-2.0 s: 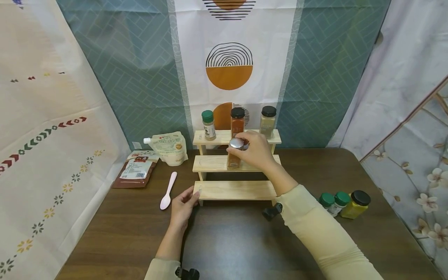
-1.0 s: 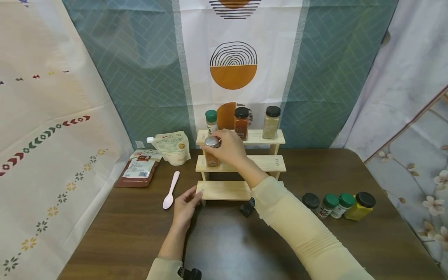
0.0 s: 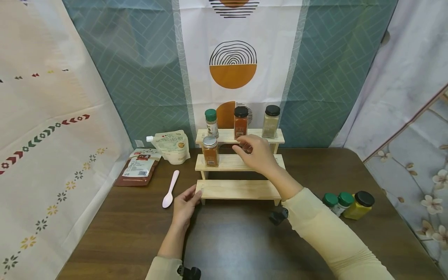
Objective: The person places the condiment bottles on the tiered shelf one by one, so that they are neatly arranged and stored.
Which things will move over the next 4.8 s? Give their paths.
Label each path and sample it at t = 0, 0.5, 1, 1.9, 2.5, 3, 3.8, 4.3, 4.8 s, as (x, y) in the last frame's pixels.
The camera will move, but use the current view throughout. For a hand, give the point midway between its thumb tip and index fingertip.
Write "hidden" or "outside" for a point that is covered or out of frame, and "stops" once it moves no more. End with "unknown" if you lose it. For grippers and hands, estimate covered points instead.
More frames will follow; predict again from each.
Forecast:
black-lidded jar of green herbs: (307, 203) (307, 203) (307, 203) (306, 206) (307, 203) (303, 181) (279, 162) (261, 155) (246, 153)
right hand: (232, 144) (260, 151) (286, 161) (303, 199) (304, 197) (303, 175) (278, 153) (259, 147) (242, 143)

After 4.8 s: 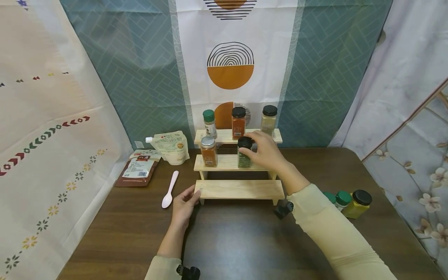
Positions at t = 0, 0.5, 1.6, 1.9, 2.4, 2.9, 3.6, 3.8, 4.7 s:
green-capped spice bottle with red label: (329, 198) (329, 198) (329, 198) (329, 198) (329, 198) (329, 198) (327, 199) (323, 191) (300, 163)
right hand: (239, 143) (234, 142) (280, 155) (296, 160) (313, 171) (323, 191) (323, 195) (321, 188) (300, 157)

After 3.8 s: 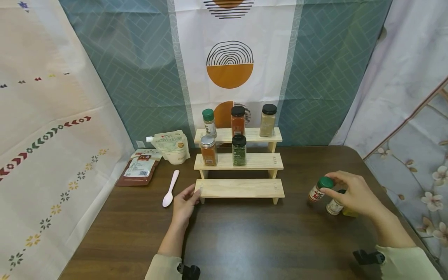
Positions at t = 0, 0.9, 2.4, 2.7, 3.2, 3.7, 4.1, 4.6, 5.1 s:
green-capped spice bottle with red label: (321, 190) (298, 161) (266, 150) stops
right hand: (321, 187) (299, 156) (270, 146) (284, 154) (310, 168) (330, 177) (336, 184) (336, 197) (335, 195)

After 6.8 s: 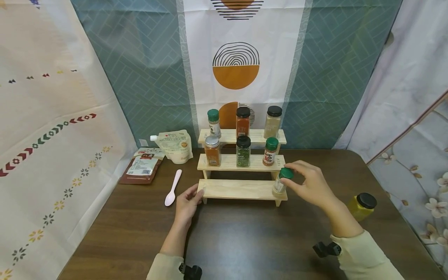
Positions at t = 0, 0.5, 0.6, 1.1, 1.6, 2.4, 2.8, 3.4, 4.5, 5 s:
green-capped bottle of pale seasoning: (282, 180) (266, 181) (262, 181) (249, 181) (232, 181) stops
right hand: (281, 174) (262, 175) (259, 174) (244, 174) (226, 174) (233, 175) (257, 176) (296, 178) (355, 194) (358, 203)

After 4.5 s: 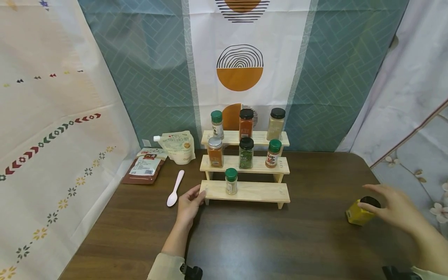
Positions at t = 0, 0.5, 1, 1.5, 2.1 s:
black-lidded jar of yellow powder: (363, 211) (362, 212) (345, 201) (318, 188) (290, 184)
right hand: (358, 197) (362, 207) (343, 196) (317, 184) (288, 179)

